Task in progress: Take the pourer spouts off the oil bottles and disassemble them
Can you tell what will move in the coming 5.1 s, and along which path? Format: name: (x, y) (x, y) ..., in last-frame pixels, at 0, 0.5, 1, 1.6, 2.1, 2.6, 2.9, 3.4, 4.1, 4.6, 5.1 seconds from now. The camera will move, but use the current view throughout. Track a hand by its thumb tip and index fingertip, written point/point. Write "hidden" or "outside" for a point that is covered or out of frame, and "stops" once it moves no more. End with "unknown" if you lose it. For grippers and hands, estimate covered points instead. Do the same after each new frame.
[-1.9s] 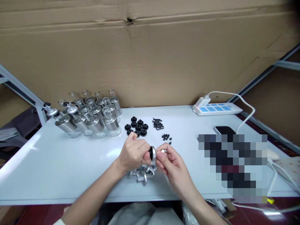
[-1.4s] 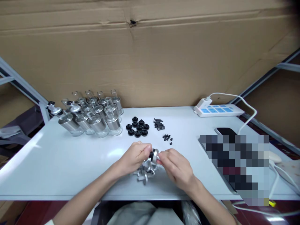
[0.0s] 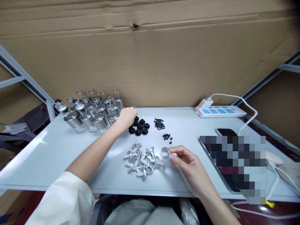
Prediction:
black round pourer stopper: (135, 133) (132, 126) (130, 120) stops
silver metal pourer spout: (79, 106) (79, 106) (79, 106) (81, 107) (81, 106) (81, 105) (81, 104) (68, 100) (154, 175) (158, 184) (144, 187)
thin black spout lever: hidden hidden hidden hidden hidden hidden hidden hidden (152, 164) (156, 173) (164, 130)
left hand: (130, 114)/(133, 117) (132, 118)/(133, 119) (79, 108)/(68, 104) (82, 106)/(80, 105) (82, 105)/(80, 103) (81, 104)/(80, 102) (80, 103)/(80, 101) (68, 103)/(71, 101) (155, 177)/(161, 170) (154, 180)/(165, 196) (144, 190)/(145, 181)
right hand: (170, 154)/(170, 154) (165, 158)/(164, 160) (165, 156)/(166, 152) (165, 157)/(165, 150) (163, 160)/(164, 152) (165, 162)/(161, 153) (166, 163)/(161, 154) (175, 165)/(169, 155) (160, 173)/(149, 159) (165, 183)/(150, 166) (167, 127)/(165, 129)

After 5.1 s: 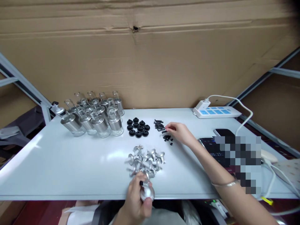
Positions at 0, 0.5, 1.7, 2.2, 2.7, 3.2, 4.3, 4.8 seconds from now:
silver metal pourer spout: (147, 191) (151, 189) (168, 184) (163, 189) (165, 184) (165, 159) (166, 149) (158, 156)
black round pourer stopper: hidden hidden (163, 184) (159, 188) (161, 183) (142, 147) (142, 124) (142, 124)
left hand: (148, 194)/(148, 184) (159, 200)/(152, 184) (166, 183)/(161, 186) (155, 179)/(151, 192) (157, 171)/(151, 188) (140, 151)/(141, 146) (146, 173)/(136, 139) (143, 182)/(137, 149)
right hand: (168, 129)/(166, 131) (166, 127)/(164, 128) (162, 165)/(173, 185) (171, 183)/(165, 194) (172, 187)/(166, 187) (170, 150)/(177, 165) (170, 151)/(170, 153) (155, 158)/(153, 149)

